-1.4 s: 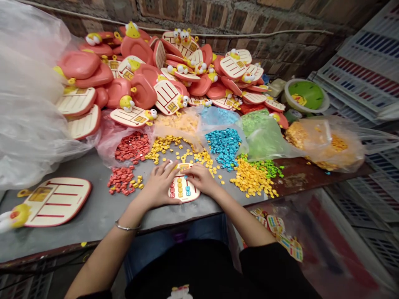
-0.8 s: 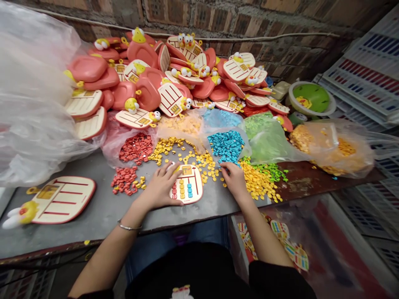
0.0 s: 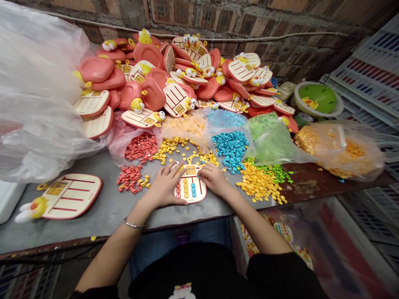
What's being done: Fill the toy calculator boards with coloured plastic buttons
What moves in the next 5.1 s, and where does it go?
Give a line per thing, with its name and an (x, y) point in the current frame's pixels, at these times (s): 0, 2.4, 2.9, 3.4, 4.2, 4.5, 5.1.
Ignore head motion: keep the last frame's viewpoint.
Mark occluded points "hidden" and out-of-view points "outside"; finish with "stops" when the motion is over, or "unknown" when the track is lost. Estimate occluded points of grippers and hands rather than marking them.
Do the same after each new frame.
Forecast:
small blue plastic button: (198, 174) (193, 180) stops
handful of green plastic buttons: hidden hidden (303, 172) (250, 179) (220, 174) stops

